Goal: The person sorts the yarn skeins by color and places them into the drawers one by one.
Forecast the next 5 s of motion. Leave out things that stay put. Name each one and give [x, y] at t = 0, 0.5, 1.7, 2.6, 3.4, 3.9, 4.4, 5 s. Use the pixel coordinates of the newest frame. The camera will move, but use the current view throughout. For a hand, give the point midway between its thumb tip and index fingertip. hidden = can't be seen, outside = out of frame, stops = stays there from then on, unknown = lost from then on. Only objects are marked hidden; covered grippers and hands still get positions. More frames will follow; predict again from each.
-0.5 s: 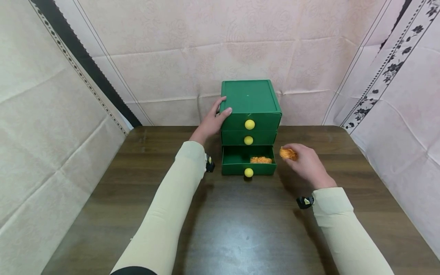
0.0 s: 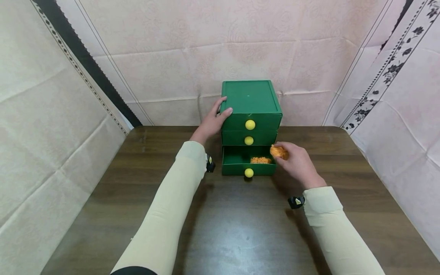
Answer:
small orange yarn skein: [278, 152] [269, 153] [239, 157] [239, 157] [237, 155] [236, 148] hidden hidden
green drawer with yellow knob: [249, 164] [249, 164] [249, 164] [249, 164] [249, 162] [248, 156] [248, 152] [248, 150]
right hand: [274, 152] [264, 153] [252, 157] [246, 174] [245, 170] [244, 161] [244, 156] [244, 153]

